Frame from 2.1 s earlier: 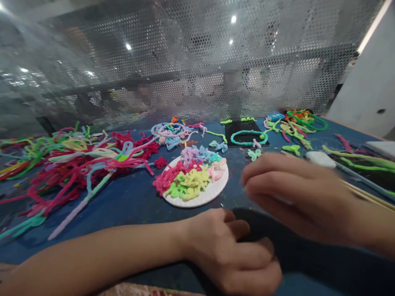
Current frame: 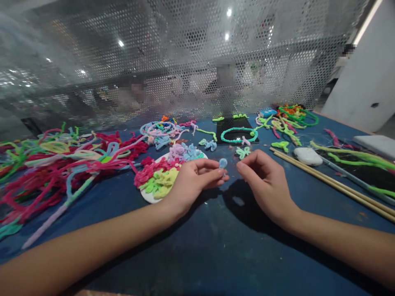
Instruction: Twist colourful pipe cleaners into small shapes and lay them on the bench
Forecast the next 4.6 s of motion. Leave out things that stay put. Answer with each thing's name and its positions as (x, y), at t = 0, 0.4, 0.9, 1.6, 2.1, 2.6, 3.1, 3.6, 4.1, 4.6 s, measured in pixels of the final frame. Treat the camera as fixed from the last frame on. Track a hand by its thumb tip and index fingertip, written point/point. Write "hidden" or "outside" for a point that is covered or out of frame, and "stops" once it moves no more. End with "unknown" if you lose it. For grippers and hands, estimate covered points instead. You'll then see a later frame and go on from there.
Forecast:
light blue looped pipe cleaner piece: (223, 164) (222, 176) (223, 177) (225, 178) (226, 179) (224, 181) (223, 185) (224, 184) (227, 188) (228, 196)
left hand: (229, 172)/(220, 169) (228, 181)/(219, 179) (231, 183)/(218, 184) (231, 190)/(220, 185) (225, 186)/(224, 183) (221, 185)/(224, 187) (216, 192)/(227, 195) (214, 190)/(225, 192) (217, 193)/(226, 195) (219, 196)/(224, 204)
right hand: (238, 166)/(242, 174) (233, 181)/(241, 190) (234, 181)/(240, 192) (234, 184)/(238, 192) (222, 185)/(228, 174) (227, 180)/(224, 178) (224, 183)/(226, 190) (225, 186)/(224, 180) (235, 165)/(235, 169) (241, 190)/(230, 186)

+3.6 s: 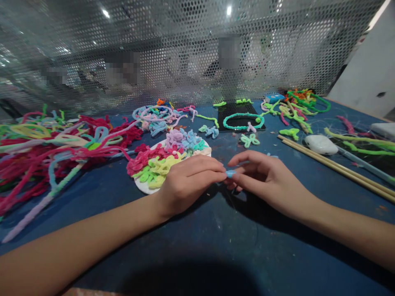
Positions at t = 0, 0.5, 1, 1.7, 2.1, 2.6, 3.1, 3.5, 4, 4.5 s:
light blue looped pipe cleaner piece: (230, 173) (233, 179) (235, 188) (236, 189) (236, 184) (237, 191) (234, 189) (237, 186) (236, 181) (237, 187)
left hand: (218, 181)/(231, 183) (222, 184)/(233, 186) (224, 188)/(231, 197) (225, 185)/(229, 191) (228, 181)/(225, 183) (225, 185)/(221, 193) (229, 185)/(223, 188) (231, 183)/(219, 184) (229, 180)/(217, 183) (228, 185)/(217, 195)
right hand: (231, 176)/(229, 170) (244, 152)/(243, 157) (249, 181)/(237, 176) (257, 194)/(230, 191) (255, 184)/(234, 177) (273, 201)/(242, 192) (266, 201)/(238, 196) (258, 189)/(233, 184) (251, 177)/(232, 174) (266, 183)/(240, 182)

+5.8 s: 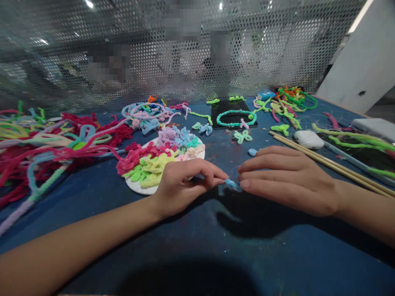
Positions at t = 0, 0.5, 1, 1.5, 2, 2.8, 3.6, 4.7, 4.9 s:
light blue looped pipe cleaner piece: (230, 184) (230, 185) (230, 185) (229, 182) (227, 176) hidden (232, 160) stops
left hand: (220, 182)/(211, 192) (220, 183)/(210, 192) (221, 183)/(211, 191) (221, 182)/(212, 192) (222, 175)/(207, 181) (220, 176)/(221, 179) (229, 177)/(229, 182) (236, 194)/(247, 195) (229, 194)/(243, 185)
right hand: (261, 193)/(238, 192) (253, 177)/(235, 182) (256, 182)/(237, 186) (250, 183)/(231, 188) (242, 176)/(234, 162) (238, 170)/(241, 157) (245, 159)/(247, 161) stops

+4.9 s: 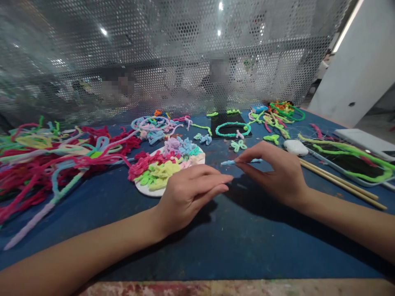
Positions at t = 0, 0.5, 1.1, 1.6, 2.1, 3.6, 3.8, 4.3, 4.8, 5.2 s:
light blue looped pipe cleaner piece: (228, 163) (231, 157) (233, 155) (234, 155) (233, 155) (238, 179) stops
left hand: (224, 189)/(235, 183) (212, 169)/(223, 187) (232, 196)/(236, 203) (219, 169)/(228, 177) (233, 194)/(239, 204) (243, 224)/(250, 228) (244, 233)/(254, 237) (244, 241)/(252, 246) (244, 242)/(252, 247) (245, 247)/(251, 248)
right hand: (239, 162)/(240, 164) (242, 156)/(243, 156) (242, 156)/(245, 155) (243, 155)/(246, 154) (243, 155)/(245, 154) (247, 151)/(246, 152) (246, 153)/(246, 156) (253, 156)/(256, 160) (223, 156)/(227, 163) (203, 174)/(207, 178)

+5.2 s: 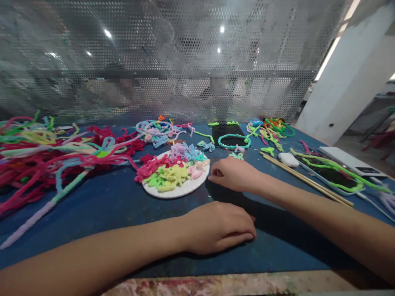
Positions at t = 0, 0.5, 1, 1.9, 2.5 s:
right hand: (211, 178)/(214, 181) (250, 159)/(247, 161) (239, 173)/(231, 182) (246, 181)/(248, 183) (247, 172)/(247, 174)

